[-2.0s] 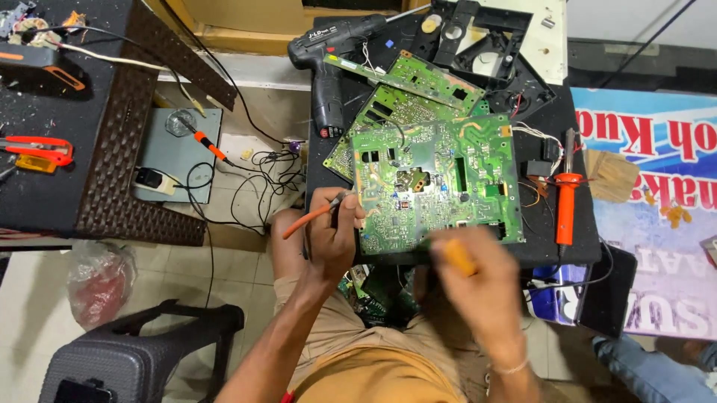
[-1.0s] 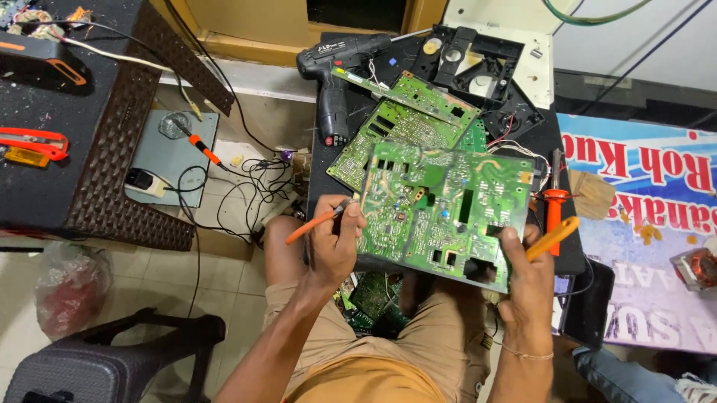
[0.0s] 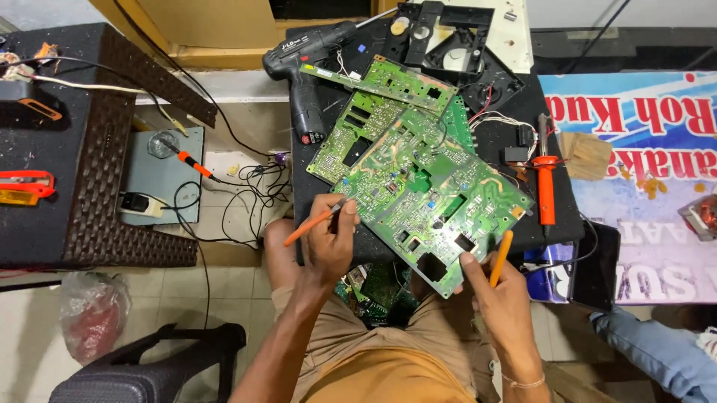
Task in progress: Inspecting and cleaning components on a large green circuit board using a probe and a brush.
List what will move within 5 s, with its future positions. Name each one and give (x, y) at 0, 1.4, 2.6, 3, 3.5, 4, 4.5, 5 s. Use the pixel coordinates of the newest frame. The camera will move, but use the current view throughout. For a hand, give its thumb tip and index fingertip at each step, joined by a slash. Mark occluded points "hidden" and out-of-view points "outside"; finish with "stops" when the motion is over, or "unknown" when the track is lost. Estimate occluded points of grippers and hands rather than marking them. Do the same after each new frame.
large green circuit board: (435, 196) (438, 193) (429, 192) (422, 188) (440, 180) (429, 152) (411, 155) (412, 166)
orange-handled cutting pliers: (317, 219) (382, 215) (428, 204) (410, 201) (402, 211) (381, 186) (352, 192) (339, 195)
yellow-handled brush: (500, 262) (484, 261) (511, 185) (522, 194) (585, 185) (525, 225) (469, 220) (478, 253)
left hand: (351, 206)/(349, 206) (421, 223)/(419, 221) (461, 215)/(461, 222) (445, 212)/(450, 221) (441, 222)/(444, 223) (416, 194)/(418, 203) (384, 197)/(392, 207) (369, 196)/(379, 206)
right hand: (466, 257)/(471, 282) (465, 256)/(458, 282) (504, 190)/(517, 185) (490, 182)/(507, 201) (539, 167)/(540, 189) (479, 211)/(479, 214) (451, 211)/(457, 198) (436, 243)/(447, 230)

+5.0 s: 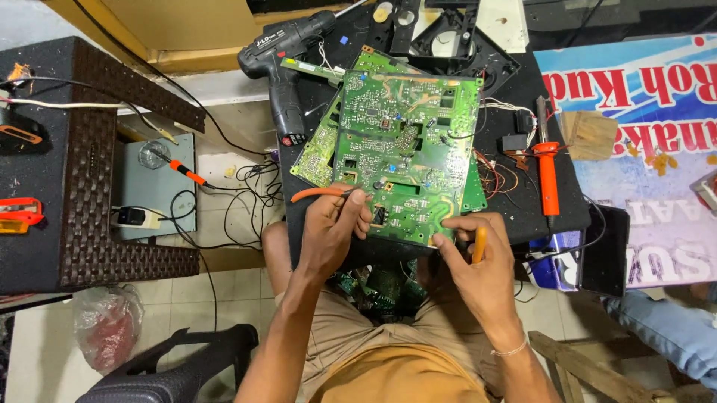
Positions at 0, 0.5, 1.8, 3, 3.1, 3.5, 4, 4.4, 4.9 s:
large green circuit board: (404, 157) (410, 152) (445, 147) (443, 143) stops
orange-handled cutting pliers: (327, 193) (306, 222) (360, 223) (367, 219) stops
yellow-handled brush: (478, 246) (462, 230) (422, 274) (429, 265) (429, 265) (426, 263) (424, 265) stops
left hand: (359, 192)/(371, 202) (339, 216)/(352, 230) (389, 231)/(384, 237) (395, 234)/(382, 248) (393, 235)/(384, 242) (392, 232)/(381, 237) stops
right hand: (433, 237)/(445, 223) (428, 234)/(442, 214) (409, 252)/(407, 233) (407, 243)/(418, 226) (406, 243)/(418, 226) (406, 241)/(417, 224) (406, 241)/(415, 224) (406, 243)/(403, 236) (407, 242)/(405, 236)

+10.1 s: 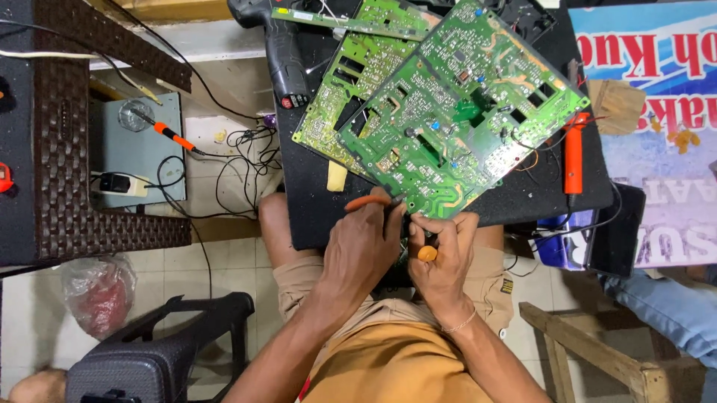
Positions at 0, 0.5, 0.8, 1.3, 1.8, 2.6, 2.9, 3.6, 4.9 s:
left hand: (403, 209)/(387, 212) (401, 207)/(387, 210) (402, 203)/(388, 209) (407, 206)/(387, 216) (412, 206)/(387, 232) stops

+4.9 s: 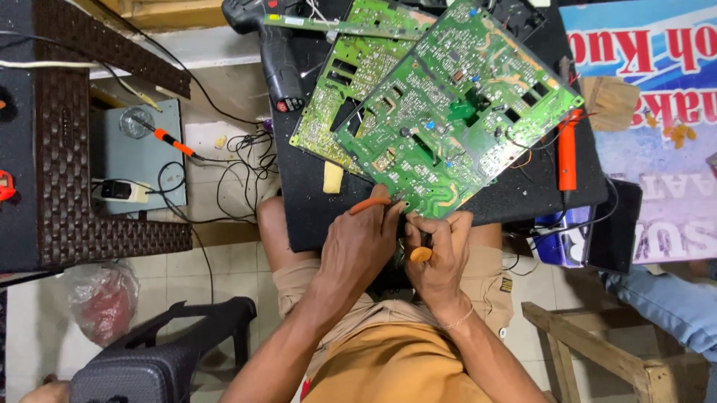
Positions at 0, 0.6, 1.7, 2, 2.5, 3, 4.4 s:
left hand: (404, 201)/(382, 238) (405, 199)/(386, 232) (405, 203)/(383, 232) (402, 201)/(383, 228) (402, 195)/(381, 229) (399, 200)/(382, 209) (405, 207)/(377, 234)

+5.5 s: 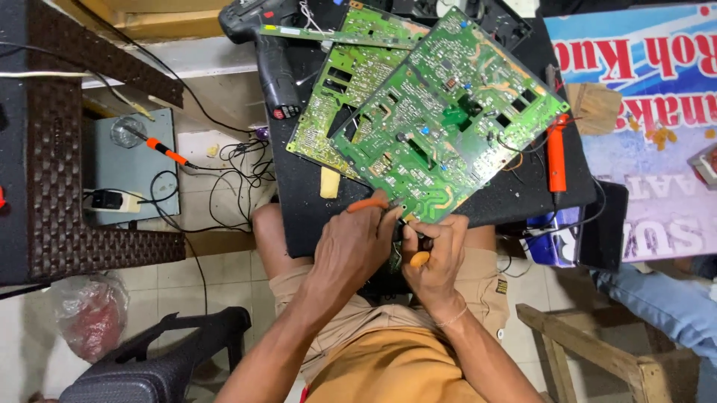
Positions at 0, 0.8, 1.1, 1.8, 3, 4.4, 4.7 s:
orange-handled cutting pliers: (373, 204) (374, 202) (375, 202) (376, 206) (377, 203) (349, 180) (344, 179)
yellow-handled brush: (421, 256) (422, 257) (421, 258) (421, 258) (424, 261) (484, 211) (451, 233)
left hand: (405, 210)/(373, 241) (403, 206)/(379, 234) (402, 204)/(378, 234) (403, 206)/(383, 235) (402, 204)/(388, 221) (389, 196)/(369, 218) (382, 197)/(372, 221)
right hand: (407, 224)/(415, 226) (408, 224)/(414, 225) (407, 224)/(414, 225) (409, 224)/(414, 224) (409, 226)/(416, 226) (488, 196)/(461, 178) (427, 222)/(429, 208)

